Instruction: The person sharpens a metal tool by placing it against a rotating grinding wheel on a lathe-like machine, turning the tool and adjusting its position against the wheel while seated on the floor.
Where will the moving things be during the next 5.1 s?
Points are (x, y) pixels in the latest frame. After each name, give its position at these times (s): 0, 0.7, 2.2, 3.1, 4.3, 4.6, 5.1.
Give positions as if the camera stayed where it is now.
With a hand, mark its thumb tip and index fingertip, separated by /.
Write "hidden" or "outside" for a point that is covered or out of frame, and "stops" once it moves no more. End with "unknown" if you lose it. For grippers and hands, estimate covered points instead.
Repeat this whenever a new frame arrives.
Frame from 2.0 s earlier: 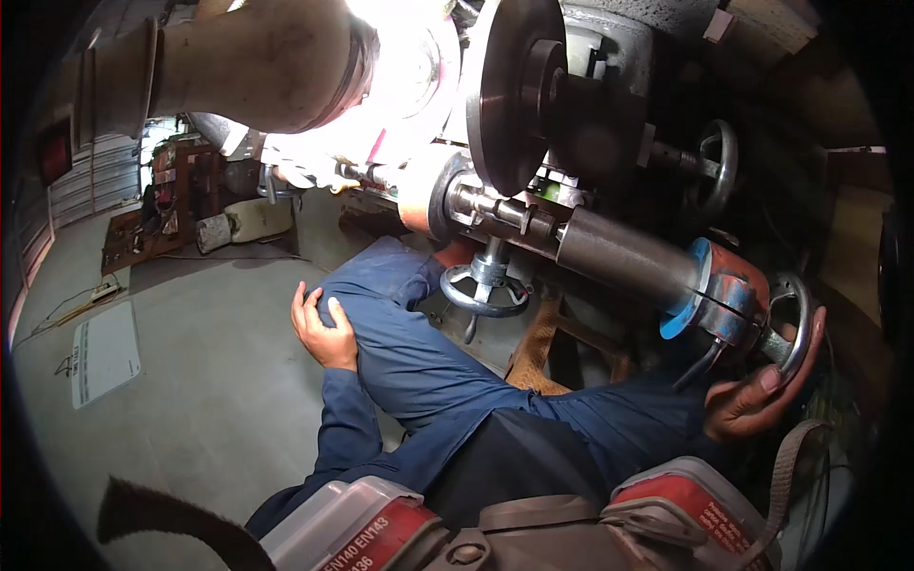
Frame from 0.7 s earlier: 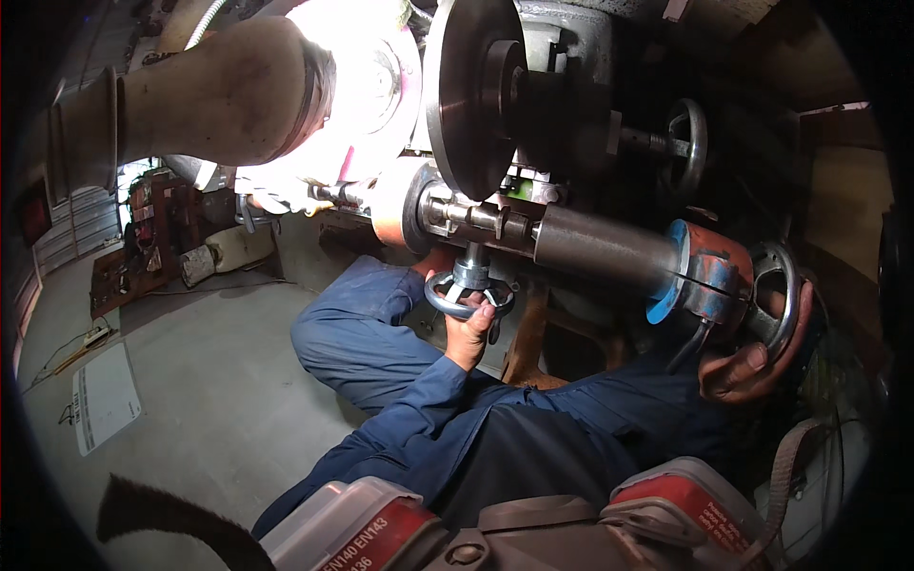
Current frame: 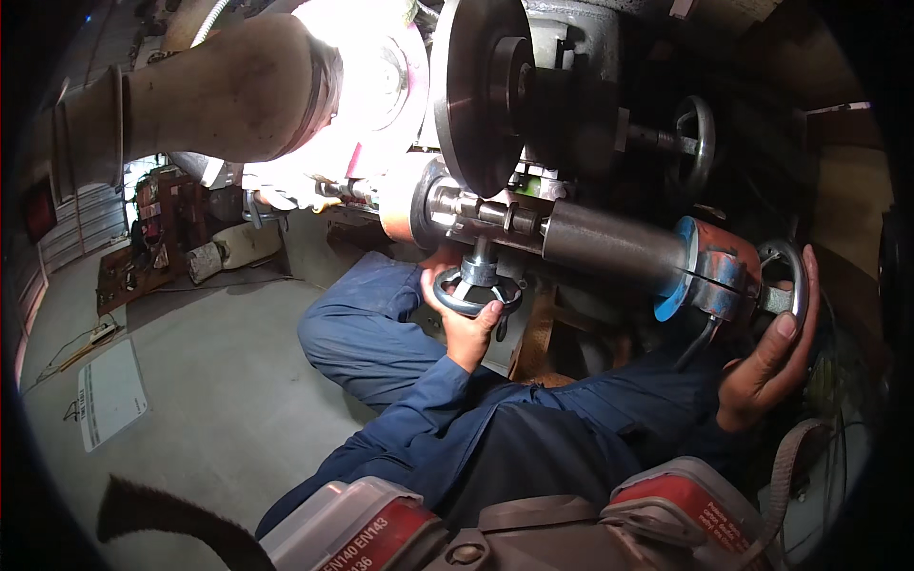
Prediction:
left hand: (493, 302)/(428, 269) (341, 193)/(364, 193) (382, 211)/(387, 173) (370, 204)/(388, 176) (378, 234)/(368, 206) (476, 309)/(460, 261) (485, 319)/(473, 259)
right hand: (799, 320)/(813, 257) (799, 322)/(812, 250) (793, 320)/(799, 237) (798, 325)/(801, 239) (787, 331)/(803, 240) (794, 332)/(806, 246) (794, 334)/(808, 246)

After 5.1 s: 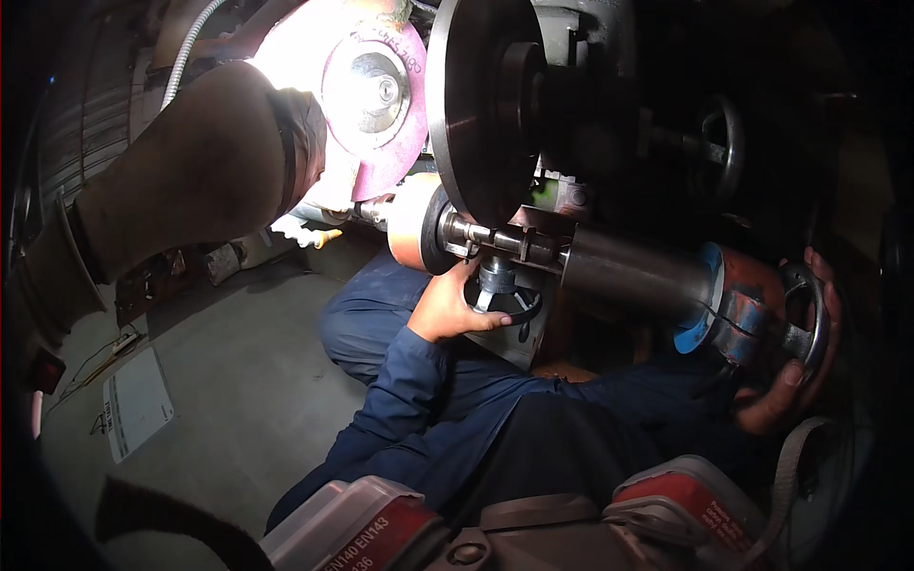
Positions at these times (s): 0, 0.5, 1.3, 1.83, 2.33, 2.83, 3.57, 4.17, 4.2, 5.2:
large steel tailstock handwheel: (805, 325) (804, 325) (805, 330) (812, 317) (819, 311) (824, 302) (824, 302) (802, 320) (803, 324) (802, 329)
left hand: (505, 322)/(492, 260) (510, 308)/(488, 259) (510, 290)/(492, 251) (518, 285)/(495, 245) (521, 296)/(493, 250) (527, 293)/(497, 253) (524, 297)/(495, 247) (477, 278)/(465, 250) (461, 266)/(449, 247) (432, 271)/(412, 269)
right hand: (807, 371)/(831, 272) (797, 367)/(831, 271) (795, 382)/(843, 299) (804, 367)/(846, 280) (818, 358)/(858, 293) (768, 163)/(758, 162) (778, 128)/(773, 151) (809, 352)/(833, 305) (797, 346)/(827, 302) (799, 351)/(833, 321)

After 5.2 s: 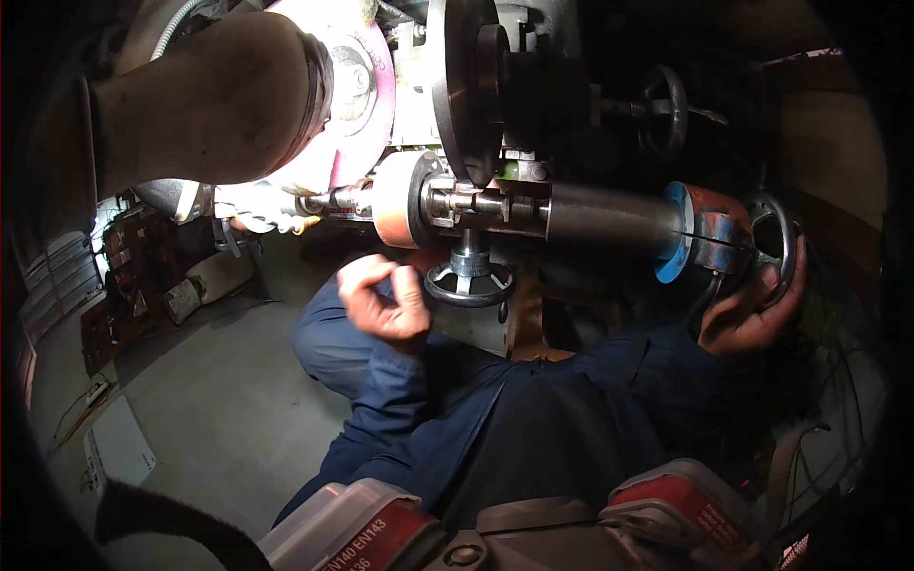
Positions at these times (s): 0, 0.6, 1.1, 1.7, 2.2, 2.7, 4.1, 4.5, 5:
left hand: (404, 264)/(383, 264) (477, 307)/(457, 244) (423, 299)/(384, 259) (322, 329)/(291, 324) (321, 327)/(291, 324) (323, 302)/(310, 294) (320, 199)/(345, 213) (312, 200)/(353, 195) (349, 264)/(370, 252)

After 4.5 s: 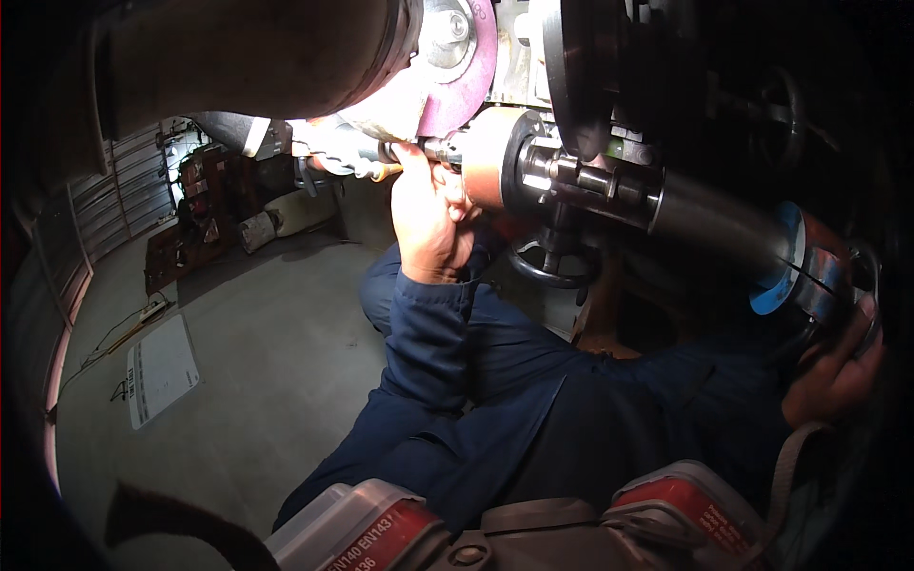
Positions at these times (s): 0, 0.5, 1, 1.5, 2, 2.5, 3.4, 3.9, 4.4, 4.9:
left hand: (401, 143)/(447, 145) (432, 217)/(457, 207) (476, 233)/(479, 217) (517, 238)/(516, 226) (504, 231)/(505, 219) (443, 221)/(452, 221) (467, 170)/(469, 125) (478, 171)/(463, 128) (462, 159)/(463, 131) (473, 163)/(464, 133)
right hand: (865, 304)/(870, 290) (867, 317)/(881, 295) (843, 343)/(882, 320) (839, 352)/(879, 325) unknown

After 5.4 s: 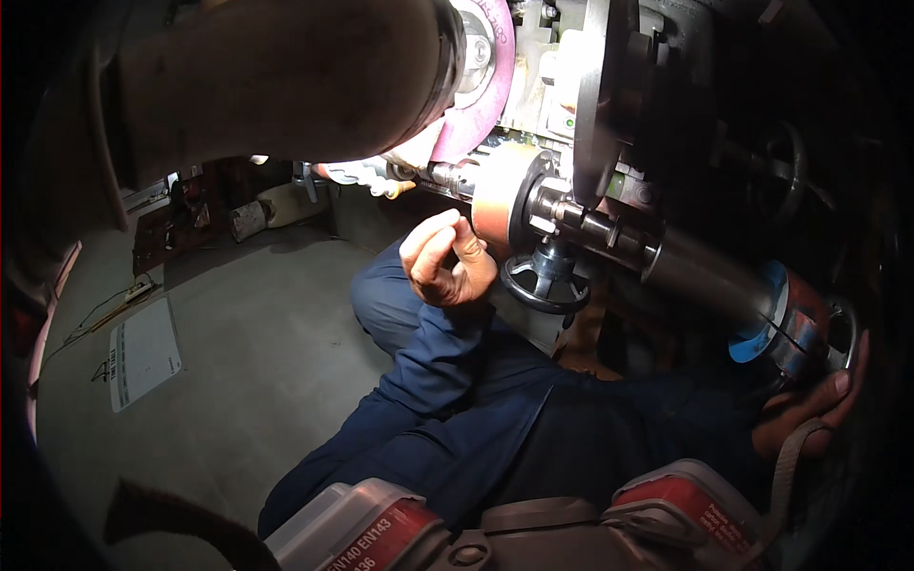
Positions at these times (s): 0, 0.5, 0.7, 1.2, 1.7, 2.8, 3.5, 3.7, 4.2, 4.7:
left hand: (458, 221)/(442, 231) (449, 195)/(465, 151) (473, 195)/(471, 166) (493, 197)/(475, 160) (479, 264)/(461, 262) (358, 269)/(353, 262) (359, 271)/(355, 262) (366, 268)/(362, 262) (544, 314)/(545, 248) (551, 310)/(547, 248)
right hand: (849, 379)/(857, 333) (847, 378)/(859, 329) (845, 379)/(859, 330) (847, 377)/(863, 327) (849, 382)/(854, 335) (840, 394)/(861, 355) (816, 415)/(847, 396) (816, 420)/(846, 394) (828, 416)/(853, 380) (828, 417)/(852, 382)

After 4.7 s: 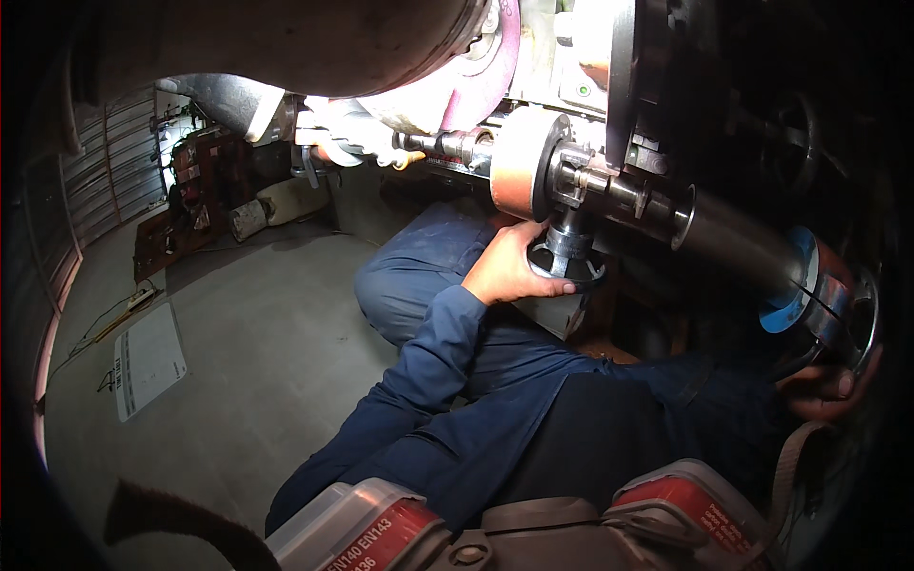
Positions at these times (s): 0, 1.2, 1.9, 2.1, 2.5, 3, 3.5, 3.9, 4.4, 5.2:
left hand: (568, 290)/(560, 226) (546, 248)/(548, 228) (530, 248)/(558, 216) (530, 238)/(553, 216) (534, 234)/(551, 229) (540, 241)/(558, 216) (532, 290)/(563, 225) (573, 296)/(566, 221) (587, 286)/(547, 216) (565, 260)/(563, 218)
right hand: (853, 387)/(874, 352) (855, 384)/(872, 347) (858, 381)/(872, 348) (855, 380)/(877, 348) (857, 385)/(872, 352) (871, 369)/(880, 320) (844, 391)/(872, 349) (848, 384)/(875, 338) (847, 385)/(872, 339) unknown

